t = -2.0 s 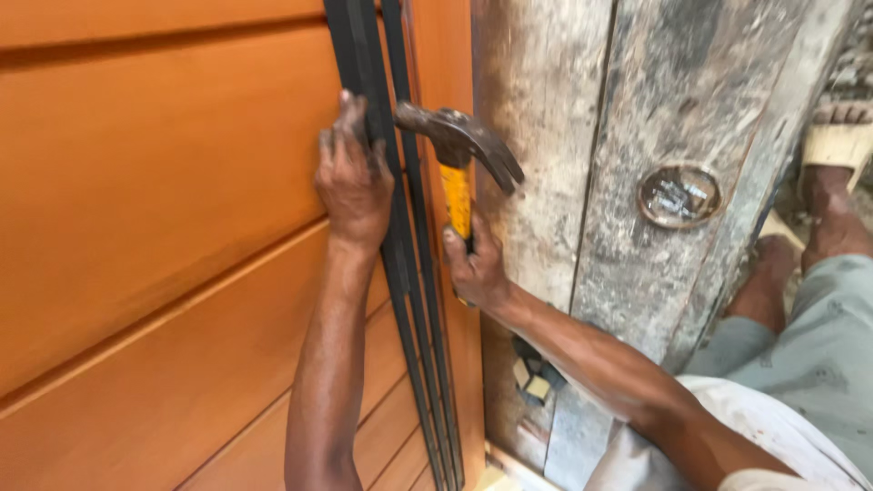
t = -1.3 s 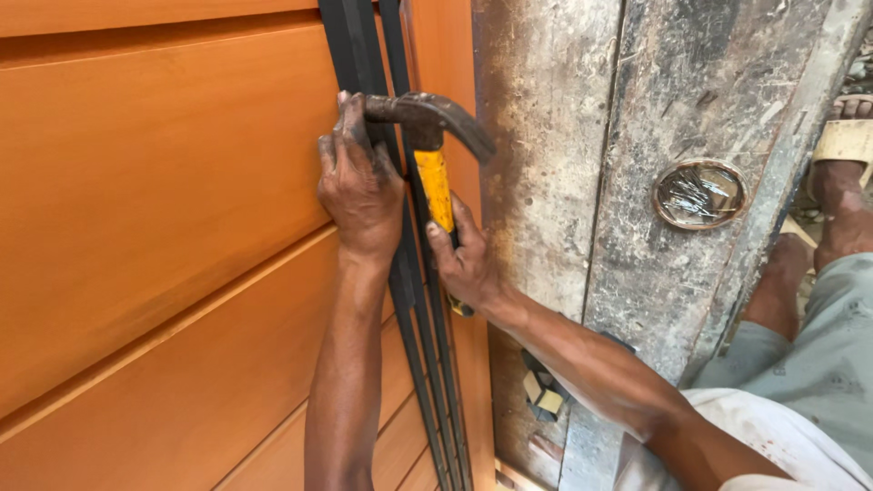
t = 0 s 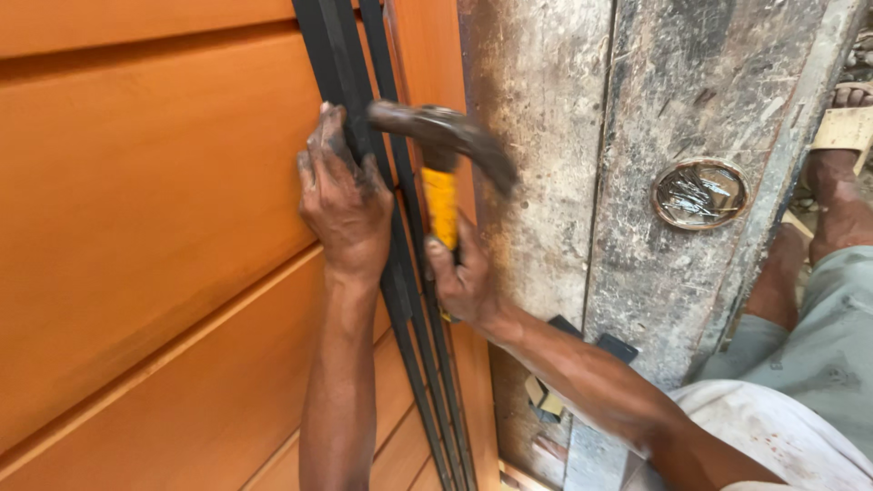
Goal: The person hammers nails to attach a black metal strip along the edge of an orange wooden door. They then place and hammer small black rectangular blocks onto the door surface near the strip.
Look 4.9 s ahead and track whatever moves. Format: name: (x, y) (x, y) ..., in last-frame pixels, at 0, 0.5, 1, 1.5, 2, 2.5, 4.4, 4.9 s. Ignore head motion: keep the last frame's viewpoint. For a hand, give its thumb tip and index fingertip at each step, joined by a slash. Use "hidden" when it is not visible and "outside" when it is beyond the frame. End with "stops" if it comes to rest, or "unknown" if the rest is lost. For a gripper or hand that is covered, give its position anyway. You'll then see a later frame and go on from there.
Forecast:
claw hammer with yellow and black handle: (441, 205) (459, 218) (417, 195) (417, 191) (601, 80) outside outside outside
left hand: (365, 155)/(335, 114) (369, 148)/(330, 110) (367, 155)/(334, 102) (361, 157)/(330, 106) (362, 132)/(351, 84) (375, 175)/(375, 114) outside outside
right hand: (434, 245)/(435, 218) (433, 241)/(438, 212) (429, 240)/(433, 206) (421, 226)/(427, 190) (610, 107)/(617, 107) outside (662, 218)/(644, 204) (653, 217)/(636, 207)

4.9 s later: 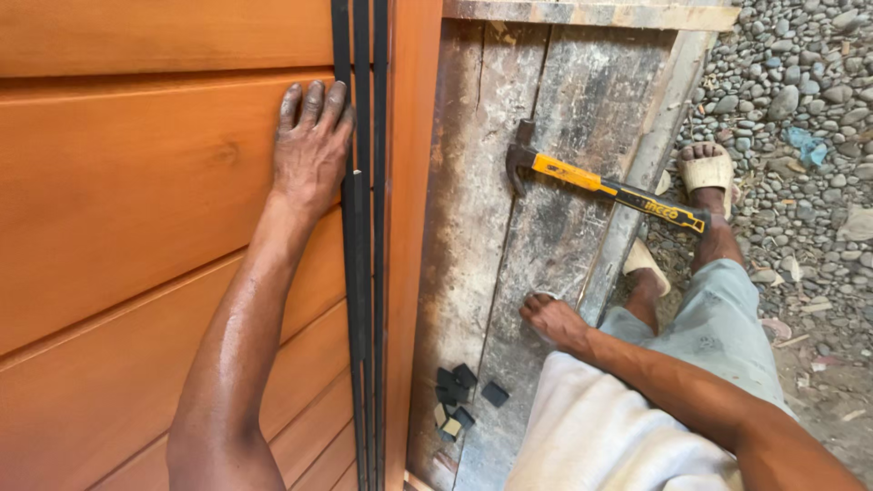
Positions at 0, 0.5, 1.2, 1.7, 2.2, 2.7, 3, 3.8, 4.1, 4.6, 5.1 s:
long narrow black strip: hidden hidden hidden hidden hidden hidden hidden hidden (412, 274) (384, 108) (372, 80)
left hand: (336, 140)/(344, 110) (360, 154)/(353, 98) (394, 54)/outside (390, 257)/(384, 247) (398, 312)/(383, 317) (403, 340)/(382, 357) (402, 339)/(384, 359) (382, 351)/(377, 363) (373, 360)/(371, 359) (394, 259)/(388, 260) (392, 240)/(388, 241)
right hand: (529, 319)/(521, 310) (529, 316)/(523, 306) (534, 299)/(532, 290) (521, 238)/(522, 230) (385, 186)/(374, 162) (381, 183)/(366, 158) (386, 180)/(385, 161) (386, 194)/(384, 182) (420, 207)/(421, 200) outside outside

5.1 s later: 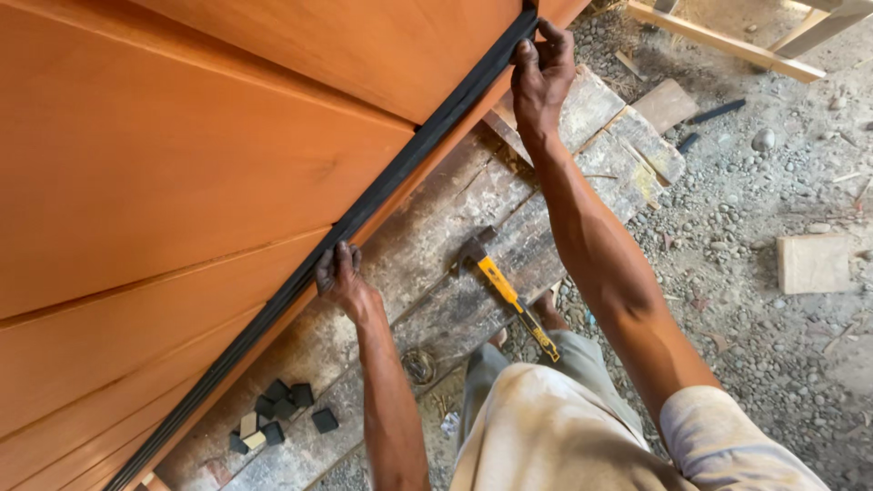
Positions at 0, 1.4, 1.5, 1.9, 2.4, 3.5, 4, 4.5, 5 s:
long narrow black strip: (436, 134) (425, 150) (426, 142) (439, 138) (474, 130) stops
left hand: (338, 248)/(331, 246) (395, 208)/(401, 178) (395, 194)/(400, 164) (416, 209)/(420, 187) (479, 375)/(480, 360) (454, 332)/(456, 320) (470, 83)/(474, 80) (452, 54)/(458, 59) (451, 53)/(456, 56)
right hand: (520, 32)/(534, 11) (513, 63)/(489, 57) (507, 58)/(485, 49) (528, 199)/(524, 195) (500, 352)/(501, 342) (465, 334)/(468, 330) (503, 318)/(518, 302) (500, 321)/(516, 306) (498, 323)/(514, 310)

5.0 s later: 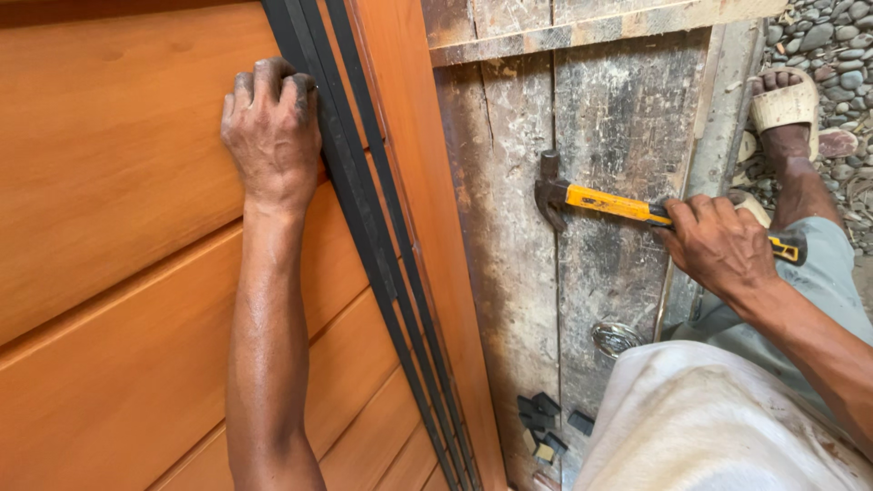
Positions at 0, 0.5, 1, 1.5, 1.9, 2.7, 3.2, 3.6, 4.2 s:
claw hammer with yellow and black handle: (632, 209) (539, 185) (403, 175) (407, 165) (438, 163) (436, 166) (399, 162) (397, 157) (423, 175)
left hand: (302, 91)/(305, 90) (306, 94)/(307, 92) (309, 100)/(309, 91) (310, 97)/(313, 95) (336, 118)/(301, 77) (339, 158)/(303, 98) (343, 158)/(306, 101) (355, 156)/(305, 98) (361, 155)/(302, 97)
right hand: (658, 238)/(670, 208) (532, 233)/(522, 223) (411, 219)/(407, 202) (413, 215)/(412, 201) (445, 209)/(445, 185) (435, 210)/(434, 198) (410, 207)/(411, 192) stops

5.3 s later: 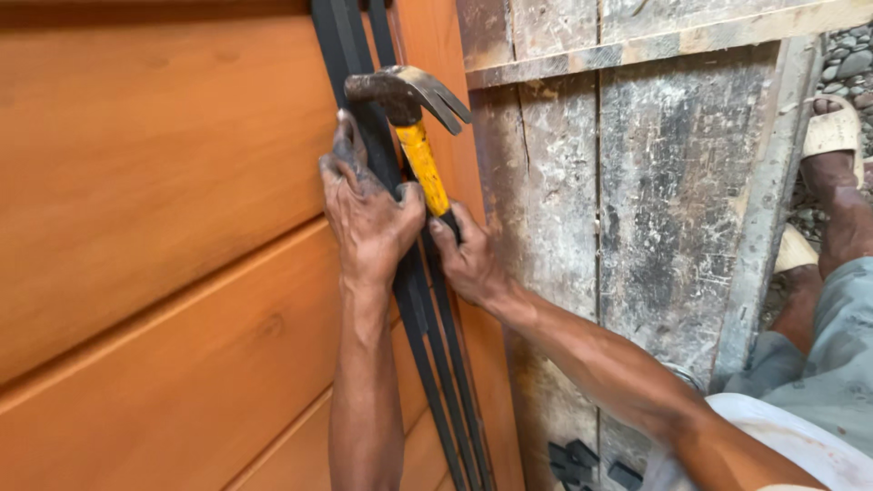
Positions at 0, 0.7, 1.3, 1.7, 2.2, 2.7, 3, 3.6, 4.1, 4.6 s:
claw hammer with yellow and black handle: (426, 175) (425, 174) (435, 162) (439, 158) (450, 137) (452, 139) (550, 194) (667, 254) (699, 256) (706, 242)
left hand: (404, 181)/(342, 116) (404, 187)/(322, 120) (411, 178)/(323, 114) (411, 175)/(348, 114) (409, 155)/(333, 94) (408, 144)/(338, 89) (406, 184)/(390, 127) (444, 363)/(435, 326) (424, 345)/(419, 310) (461, 432)/(458, 404)
right hand: (438, 230)/(437, 212) (436, 229)/(436, 213) (440, 209)/(443, 205) (451, 207)/(448, 206) (450, 183)/(446, 178) (440, 196)/(437, 197) (535, 257)/(536, 256) (652, 319)/(655, 323) (696, 333)/(688, 332) (687, 320)/(680, 324)

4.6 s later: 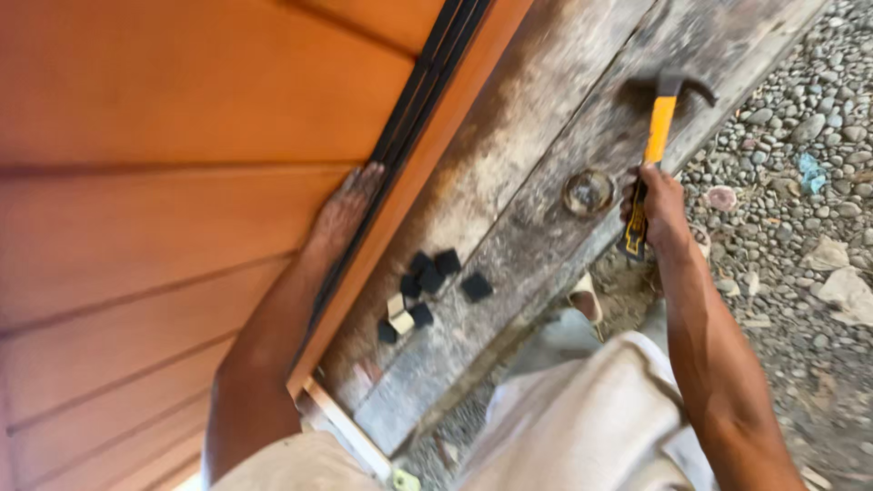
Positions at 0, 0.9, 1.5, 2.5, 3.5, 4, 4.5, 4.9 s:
claw hammer with yellow and black handle: (655, 150) (696, 143) (675, 32) (648, 87) stops
long narrow black strip: hidden hidden hidden outside outside outside (727, 115) (549, 126)
left hand: (361, 201)/(378, 171) (449, 290)/(431, 275) outside outside/(455, 19) outside/(454, 41) (514, 62)/(520, 61) (637, 272)/(651, 266) (666, 278)/(653, 283)
right hand: (643, 157)/(629, 166) (631, 176)/(638, 179) (630, 46)/(654, 38) outside outside outside outside (609, 41)/(603, 58)

